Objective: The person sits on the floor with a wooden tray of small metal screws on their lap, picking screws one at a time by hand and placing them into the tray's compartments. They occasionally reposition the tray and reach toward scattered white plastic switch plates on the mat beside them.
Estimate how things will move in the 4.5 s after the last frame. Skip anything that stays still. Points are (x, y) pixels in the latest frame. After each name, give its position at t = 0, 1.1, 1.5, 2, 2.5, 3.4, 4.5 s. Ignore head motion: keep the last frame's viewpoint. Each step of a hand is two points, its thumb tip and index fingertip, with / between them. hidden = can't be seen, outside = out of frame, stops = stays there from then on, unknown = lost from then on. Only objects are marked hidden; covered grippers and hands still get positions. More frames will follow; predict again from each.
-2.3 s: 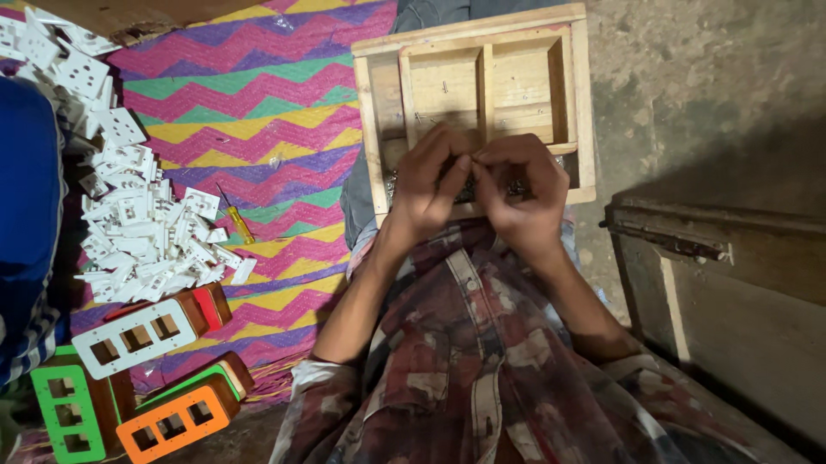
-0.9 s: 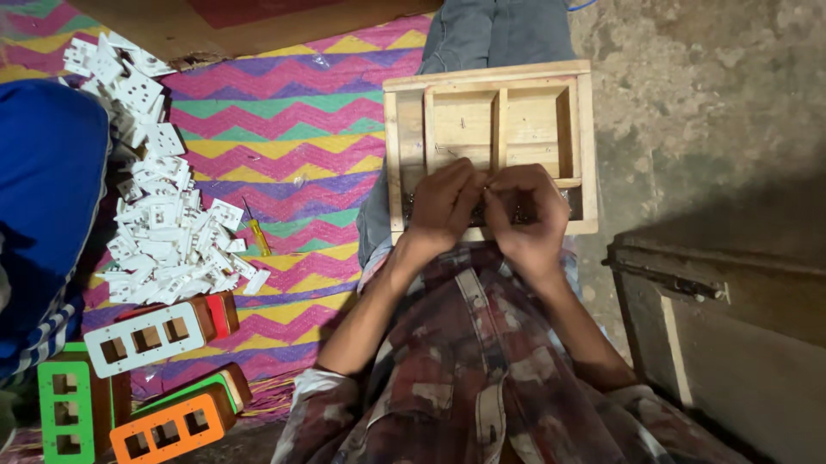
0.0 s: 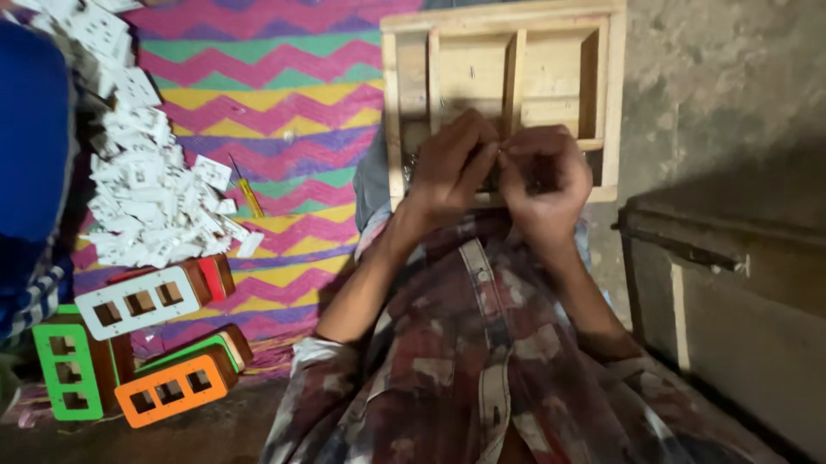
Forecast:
left hand: (493, 148)/(488, 147) (496, 138)/(504, 130) (502, 135)/(503, 144) (500, 141)/(509, 136) (492, 137)/(497, 134) (494, 141)/(489, 150) (496, 139)/(493, 148)
right hand: (504, 160)/(521, 151) (519, 137)/(513, 137) (516, 133)/(510, 127) (513, 130)/(507, 130) (510, 144)/(503, 137) (504, 141)/(501, 127) (507, 149)/(505, 138)

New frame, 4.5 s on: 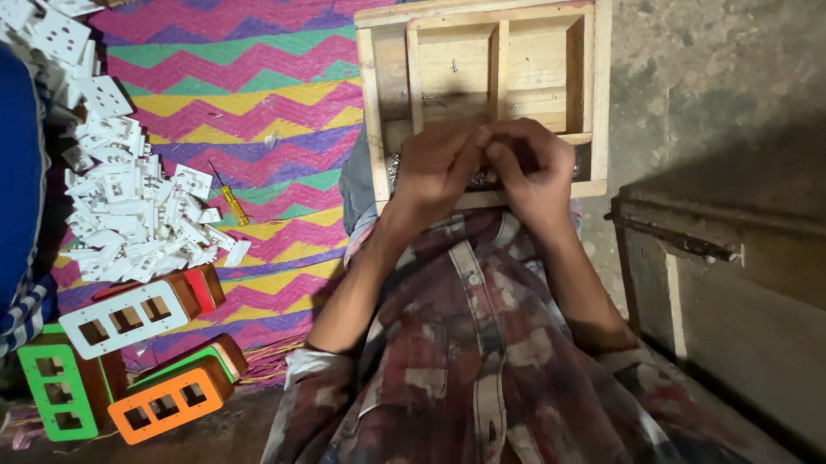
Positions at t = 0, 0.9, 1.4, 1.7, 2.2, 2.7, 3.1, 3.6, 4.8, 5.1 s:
small brass terminal piece: (489, 138) (477, 138) (480, 133) (484, 117) (436, 108) (432, 112) (433, 111) (430, 114) (498, 153) (505, 145)
left hand: (483, 138)/(480, 147) (477, 136)/(470, 149) (476, 134)/(471, 139) (483, 118)/(470, 119) (445, 113)/(433, 106) (432, 115)/(422, 111) (434, 119)/(422, 112) (431, 122)/(419, 118) (491, 155)/(494, 138) (501, 153)/(501, 141)
right hand: (495, 146)/(493, 134) (487, 150)/(488, 138) (496, 147)/(499, 135) (554, 117)/(563, 97) (514, 175)/(518, 165) (460, 204)/(469, 187) (481, 201)/(483, 190) (501, 202)/(491, 191) (516, 161)/(518, 149) (520, 146)/(519, 140)

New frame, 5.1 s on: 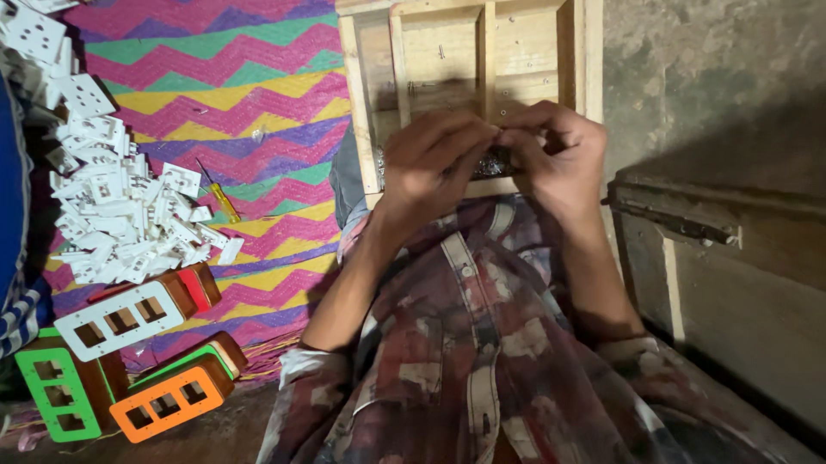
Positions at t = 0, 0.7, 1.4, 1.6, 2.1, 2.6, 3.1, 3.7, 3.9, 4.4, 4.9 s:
small brass terminal piece: (494, 131) (474, 133) (469, 124) (467, 123) (468, 122) (468, 120) (465, 121) (463, 129) (471, 131) (471, 107) (464, 100)
small metal screw: (501, 130) (490, 126) (479, 122) (475, 122) (475, 119) (476, 117) (470, 122) (470, 133) (476, 132) hidden hidden
left hand: (489, 140)/(489, 128) (464, 133)/(464, 120) (459, 125)/(456, 115) (460, 124)/(454, 115) (458, 124)/(453, 114) (461, 123)/(453, 114) (459, 122)/(453, 113) (460, 120)/(453, 134) (462, 130)/(454, 135) (468, 116)/(460, 113) (471, 103)/(455, 93)
right hand: (511, 132)/(509, 126) (488, 138)/(490, 129) (495, 120)/(493, 103) (484, 131)/(487, 118) (489, 121)/(493, 110) (486, 121)/(493, 110) (479, 126)/(478, 117) (483, 133)/(480, 127) (486, 133)/(485, 126) (519, 113)/(522, 107) (493, 166)/(495, 151)

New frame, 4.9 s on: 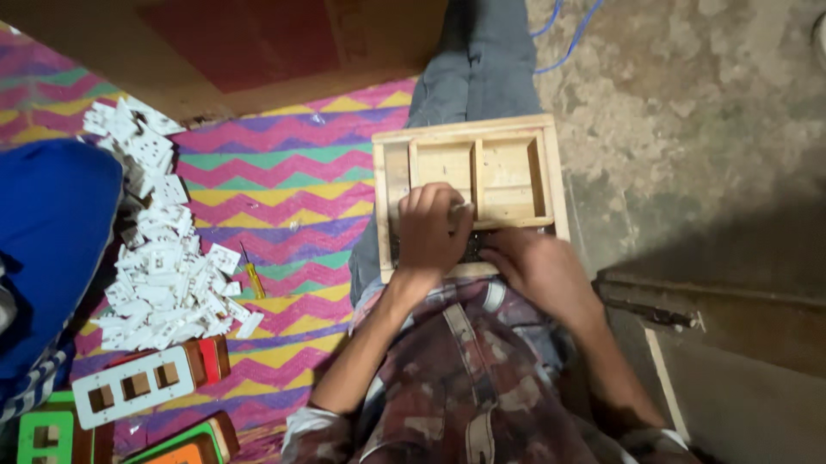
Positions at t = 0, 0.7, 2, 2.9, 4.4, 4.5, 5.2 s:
small metal screw: hidden hidden (510, 214) (480, 217) stops
left hand: (470, 208)/(458, 201) (463, 204)/(454, 206) (480, 223)/(477, 210) (472, 221)/(467, 212) (464, 222)/(461, 212) stops
right hand: (488, 256)/(490, 245) (471, 265)/(479, 263) (510, 214)/(515, 212) (483, 223)/(483, 208) (488, 219)/(482, 208) (488, 217)/(484, 201) (484, 222)/(481, 212)

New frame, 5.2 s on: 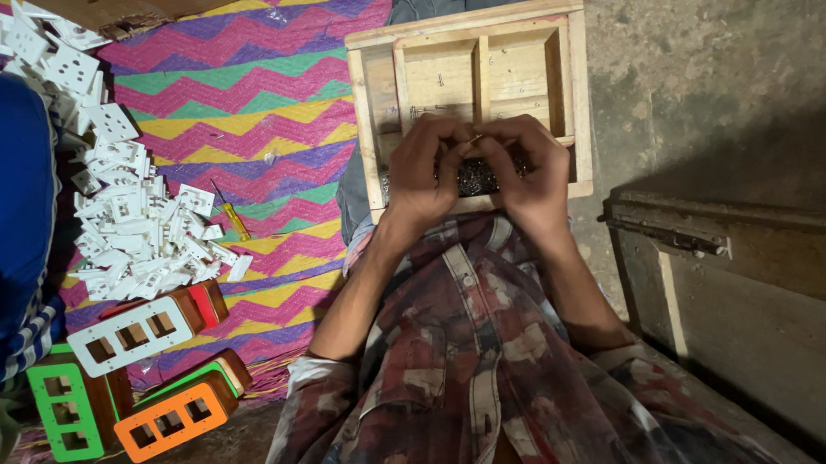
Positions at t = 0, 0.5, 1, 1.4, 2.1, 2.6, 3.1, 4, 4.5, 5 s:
left hand: (462, 142)/(461, 131) (464, 145)/(458, 135) (458, 137)/(453, 144) (459, 142)/(457, 145) (447, 97)/(442, 117) (447, 91)/(444, 117) (426, 99)/(426, 119) (240, 188)/(238, 186) (230, 188)/(222, 182) (231, 186)/(224, 180)
right hand: (487, 142)/(484, 130) (481, 145)/(480, 135) (475, 153)/(475, 140) (471, 155)/(472, 141) (596, 7)/outside unknown

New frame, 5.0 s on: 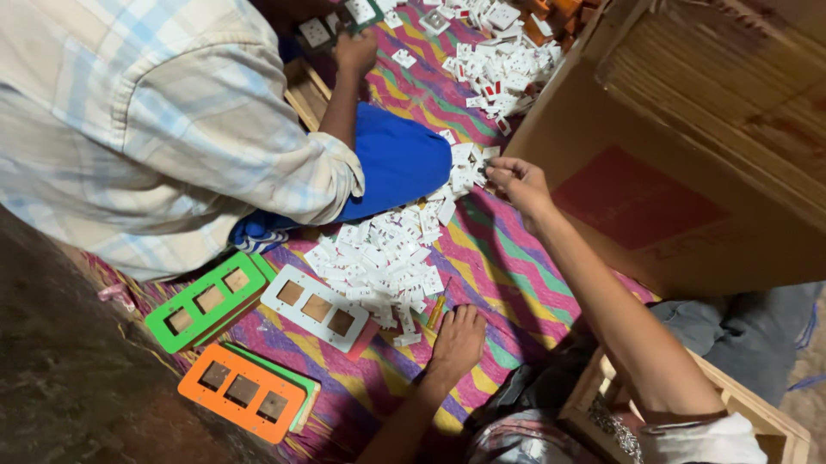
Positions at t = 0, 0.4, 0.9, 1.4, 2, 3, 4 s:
right hand: (487, 168)/(487, 161) (484, 165)/(482, 159) (485, 175)/(488, 169) (529, 226)/(528, 215) (493, 265)/(495, 243) outside (523, 49)/(522, 49)

